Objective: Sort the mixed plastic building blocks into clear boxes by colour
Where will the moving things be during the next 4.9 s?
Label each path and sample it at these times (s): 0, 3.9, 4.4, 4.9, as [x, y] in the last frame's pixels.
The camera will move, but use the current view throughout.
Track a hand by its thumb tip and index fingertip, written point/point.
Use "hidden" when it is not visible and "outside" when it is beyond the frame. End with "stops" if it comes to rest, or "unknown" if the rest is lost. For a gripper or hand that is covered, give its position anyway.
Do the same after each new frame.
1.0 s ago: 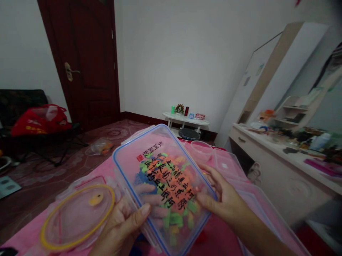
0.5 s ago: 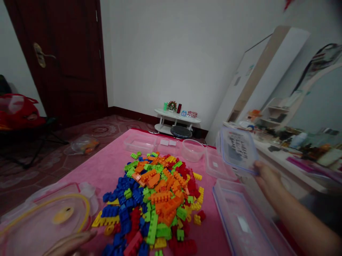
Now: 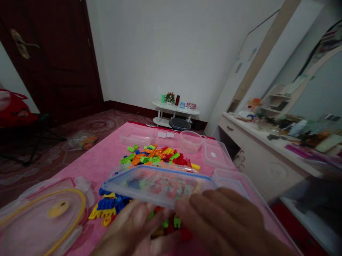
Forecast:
clear rectangular lid with blue rim: [159, 185] hidden [222, 154] [222, 154]

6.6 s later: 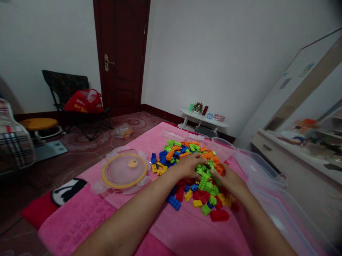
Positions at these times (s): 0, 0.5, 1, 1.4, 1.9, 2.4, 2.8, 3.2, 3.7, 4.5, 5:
pile of colourful building blocks: [193, 174] [192, 175] [195, 177] [199, 181] [192, 181] [193, 181] [198, 180] [195, 177] [197, 173] stops
round clear lid with yellow rim: [125, 171] [125, 171] [125, 171] [125, 171] [125, 171] [125, 171] [125, 171] [125, 171] [125, 171] [108, 170] [102, 177]
clear lid with pink rim: [126, 162] [126, 162] [126, 162] [126, 162] [126, 162] [126, 162] [126, 162] [126, 162] [126, 162] [117, 160] [117, 161]
left hand: [200, 178]/[208, 159] [179, 167]/[173, 149] [200, 173]/[195, 149] [213, 164]/[217, 145] [196, 154]/[190, 145] [197, 162]/[197, 150] [184, 198]/[187, 165] [179, 227]/[179, 180] [191, 179]/[192, 153] [108, 186]/[129, 175] [116, 204]/[127, 181]
right hand: [212, 170]/[217, 163] [207, 173]/[213, 164] [201, 168]/[207, 154] [217, 161]/[218, 152] [217, 164]/[224, 164] unknown

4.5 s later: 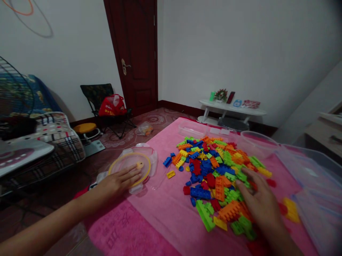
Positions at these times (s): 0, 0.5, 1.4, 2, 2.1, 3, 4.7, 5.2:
pile of colourful building blocks: [219, 178] [220, 178] [216, 171] [215, 177] [215, 177] [215, 177] [214, 180] [217, 184]
round clear lid with yellow rim: [129, 170] [122, 177] [118, 174] [122, 176] [123, 176] [134, 178] [127, 163] [127, 163]
left hand: [129, 185]/[146, 176] [134, 205]/[144, 183] [114, 192]/[128, 178] [116, 188]/[135, 176] [117, 192]/[136, 179] [123, 161]/[120, 150] [197, 146]/[192, 144] [219, 149]/[215, 149]
right hand: [238, 179]/[240, 169] [239, 181]/[240, 172] [179, 159]/[176, 158] [134, 200]/[130, 195] [134, 205]/[128, 198] [151, 200]/[140, 186] [250, 157]/[254, 163] [238, 153]/[230, 152]

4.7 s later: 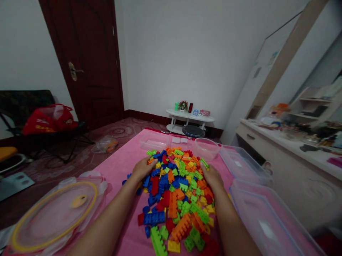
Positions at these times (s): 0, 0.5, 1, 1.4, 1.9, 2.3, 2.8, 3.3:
pile of colourful building blocks: [175, 192] [175, 197] [175, 198] [174, 194] [174, 197] [173, 195] [175, 196] [175, 199]
left hand: [157, 160]/[154, 158] [173, 161]/[172, 160] [166, 148]/[165, 149] [171, 145]/[174, 142] [176, 154]/[178, 153] [170, 148]/[175, 142] [177, 156]/[181, 149] [173, 164]/[179, 167]
right hand: [201, 162]/[205, 165] [189, 162]/[185, 160] [190, 149]/[189, 156] [179, 149]/[177, 146] [177, 156]/[176, 157] [177, 150]/[174, 145] [180, 163]/[174, 161] [184, 155]/[181, 151]

